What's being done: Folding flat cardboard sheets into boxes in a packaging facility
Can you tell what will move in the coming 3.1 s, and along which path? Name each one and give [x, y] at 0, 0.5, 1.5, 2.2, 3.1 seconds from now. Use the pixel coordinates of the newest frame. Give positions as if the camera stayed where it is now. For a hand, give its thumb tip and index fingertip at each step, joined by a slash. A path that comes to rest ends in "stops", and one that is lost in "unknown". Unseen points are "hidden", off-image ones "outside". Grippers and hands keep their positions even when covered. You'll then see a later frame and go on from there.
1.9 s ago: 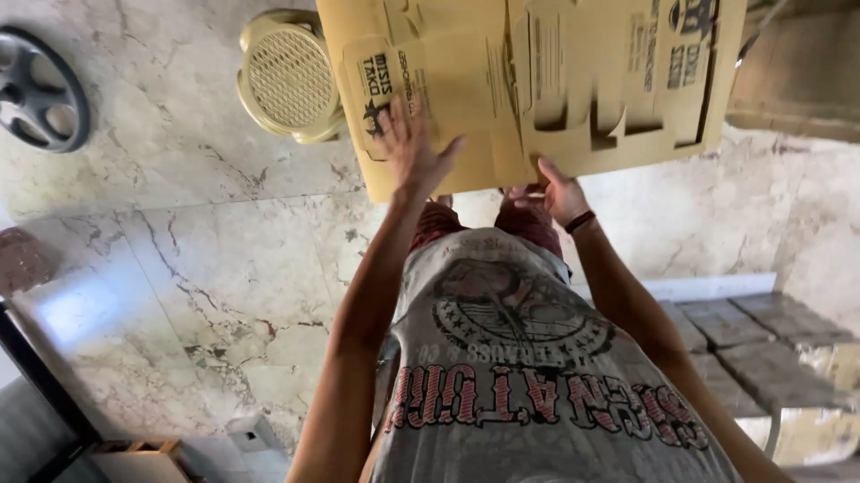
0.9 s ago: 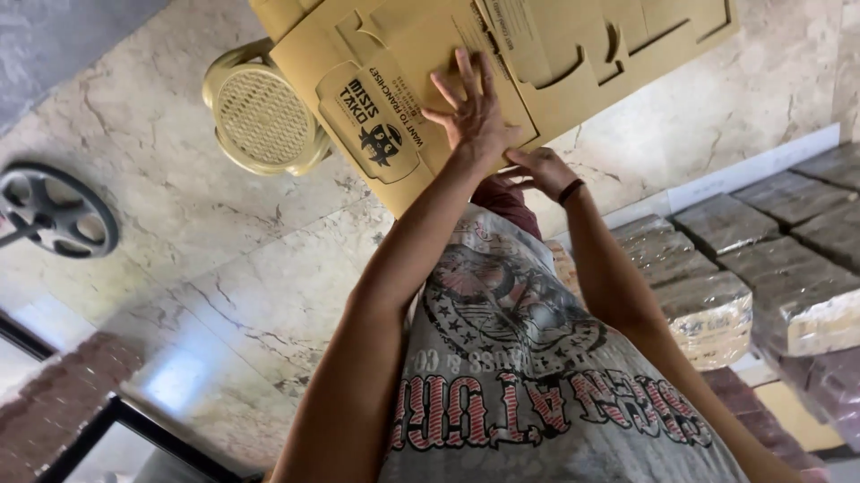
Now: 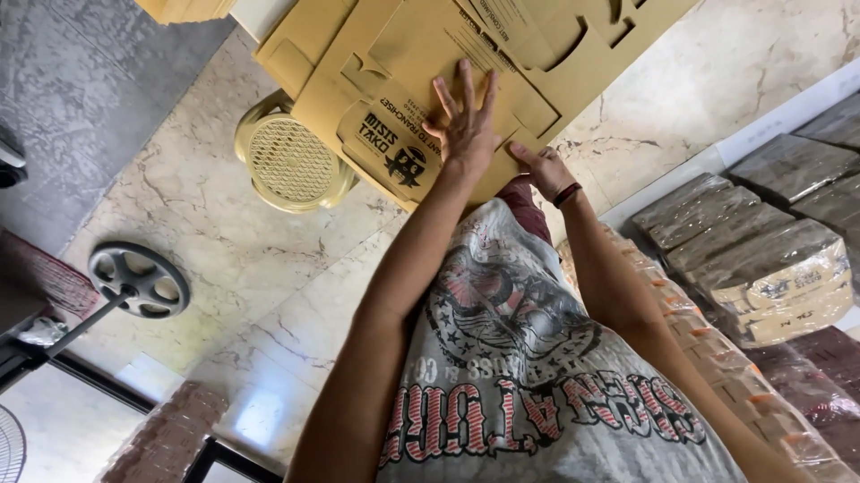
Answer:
die-cut cardboard sheet: [484, 54] [476, 62] [465, 51] [486, 37] outside
left hand: [495, 139]/[490, 71] [479, 128]/[488, 67] [446, 150]/[478, 90] [449, 154]/[464, 101] [417, 177]/[401, 196]
right hand: [509, 149]/[514, 171] [506, 144]/[536, 174] [464, 158]/[465, 161] [477, 165]/[484, 168] outside

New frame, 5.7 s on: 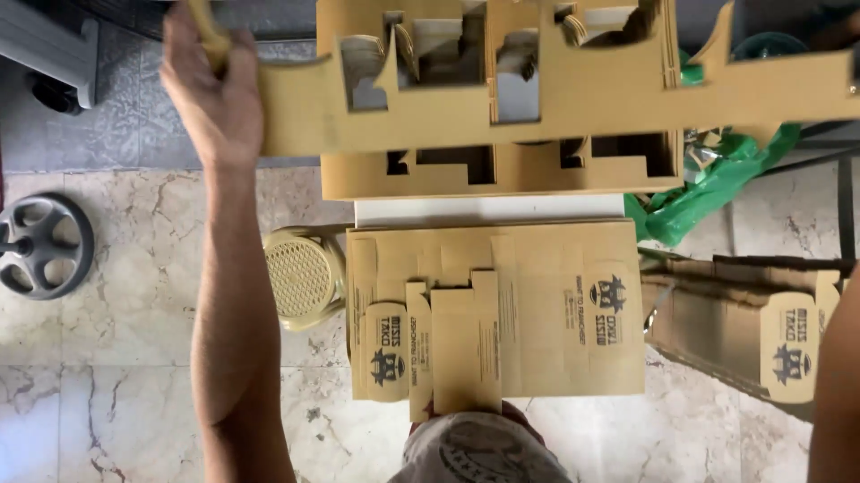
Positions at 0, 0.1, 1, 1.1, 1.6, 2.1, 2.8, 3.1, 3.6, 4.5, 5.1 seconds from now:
die-cut cardboard sheet: [517, 87] [519, 95] [498, 105] stops
printed cardboard box blanks: [437, 346] [437, 346] [437, 346] [437, 346] [444, 353] [440, 359] [561, 339] [521, 343] [468, 342] [439, 348] [443, 353]
printed cardboard box blanks: hidden hidden hidden hidden hidden [365, 396] [365, 396] [365, 396] [374, 396] [411, 374] [426, 371]
left hand: [239, 37]/[220, 2] [277, 71]/[264, 58] [368, 212]/[384, 134] [371, 211]/[359, 127] [402, 396]/[367, 369] [387, 411]/[357, 381] [414, 461]/[418, 453] [416, 460]/[419, 449] [365, 411]/[361, 389] [378, 389]/[363, 363] [376, 388]/[371, 368]

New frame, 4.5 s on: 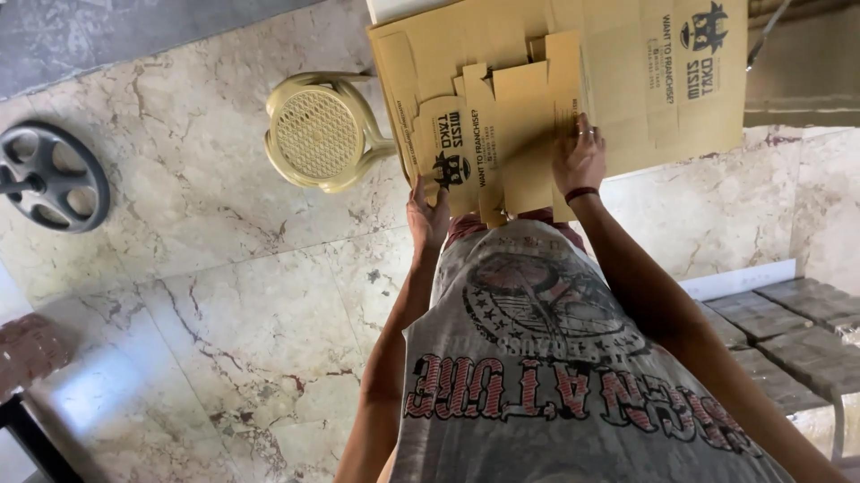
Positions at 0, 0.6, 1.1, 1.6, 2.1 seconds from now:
printed cardboard box blanks: [504, 134] [504, 150] [657, 110] outside outside
printed cardboard box blanks: [494, 137] [501, 147] [700, 106] outside outside
left hand: [449, 188]/[425, 171] [441, 200]/[429, 187] [534, 160]/[524, 134] outside outside
right hand: [561, 143]/[583, 115] [563, 141]/[577, 128] [700, 131]/[720, 112] outside outside

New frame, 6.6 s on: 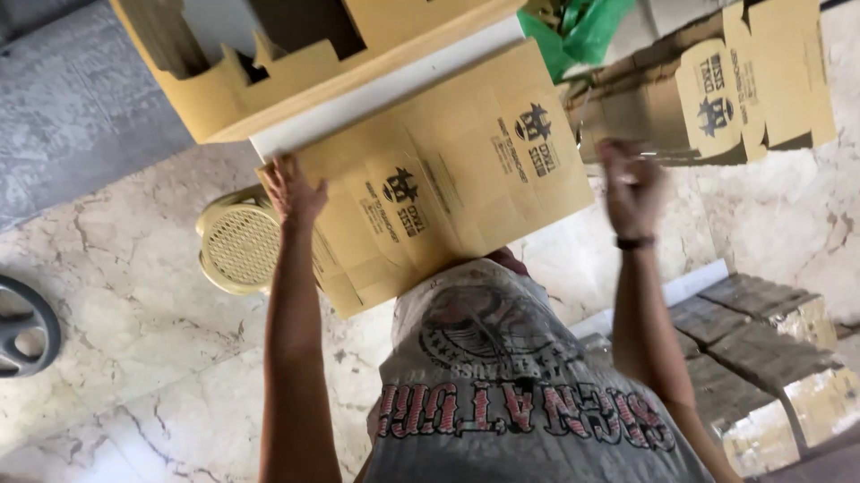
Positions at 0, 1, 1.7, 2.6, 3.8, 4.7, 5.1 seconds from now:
die-cut cardboard sheet: [437, 181] [438, 181] [431, 180] [430, 188] [435, 186] [458, 180] [446, 201]
left hand: [323, 181]/[290, 150] [292, 180]/[280, 172] [258, 177]/[267, 179] [305, 257]/[310, 246] [431, 320]/[419, 302] [367, 278]/[353, 271] [399, 304]/[401, 308]
right hand: [610, 154]/[614, 155] [575, 195]/[582, 192] [574, 192]/[579, 193] [512, 258]/[514, 271] [453, 256]/[442, 262] [563, 190]/[572, 178] [565, 221]/[560, 217]

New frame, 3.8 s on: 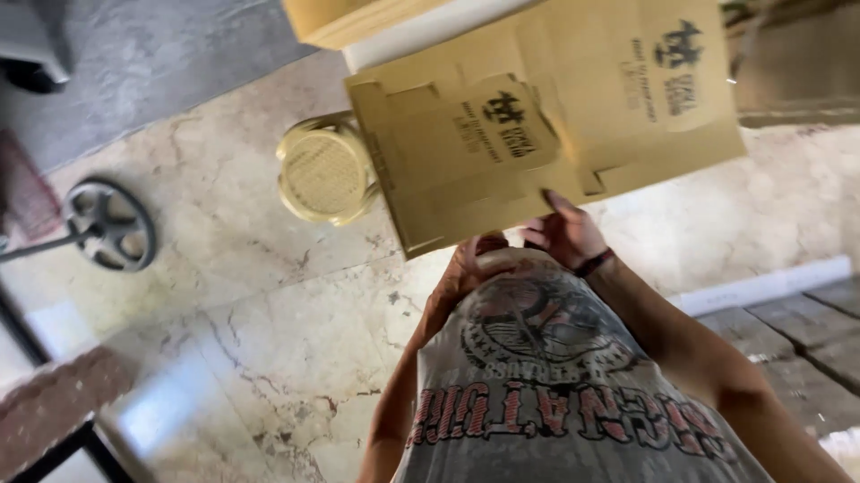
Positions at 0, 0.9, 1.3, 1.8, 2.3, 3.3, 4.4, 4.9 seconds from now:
die-cut cardboard sheet: [544, 114] [577, 105] [551, 135] [541, 141] [537, 142] [539, 139] [563, 154] [527, 136]
left hand: [519, 263]/[506, 243] [457, 207]/[442, 198] [482, 243]/[481, 247] [578, 184]/[559, 174] [673, 142]/[626, 75] [635, 133]/[648, 102] [478, 120]/[432, 111] [572, 195]/[569, 159]
right hand: [551, 197]/[535, 203] [707, 131]/[718, 120] [691, 174]/[683, 170] [695, 154]/[692, 160] [678, 159]/[704, 175] [628, 34]/[650, 52] [558, 236]/[544, 236] unknown

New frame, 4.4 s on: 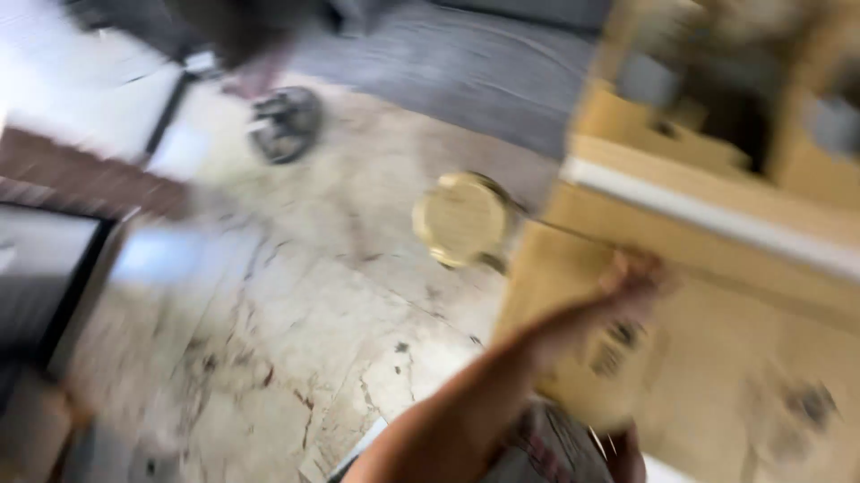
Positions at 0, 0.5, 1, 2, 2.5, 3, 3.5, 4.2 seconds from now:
die-cut cardboard sheet: [685, 362] [650, 328] [645, 356] [670, 371] [691, 377] [687, 362] [652, 371] [654, 357]
left hand: [643, 282]/[605, 250] [651, 403]/[669, 375] [672, 423]/[718, 440] [704, 447]/[766, 418] [697, 420]/[768, 418] [719, 395]/[754, 401] [589, 269]/[597, 245] [508, 369]/[566, 346]

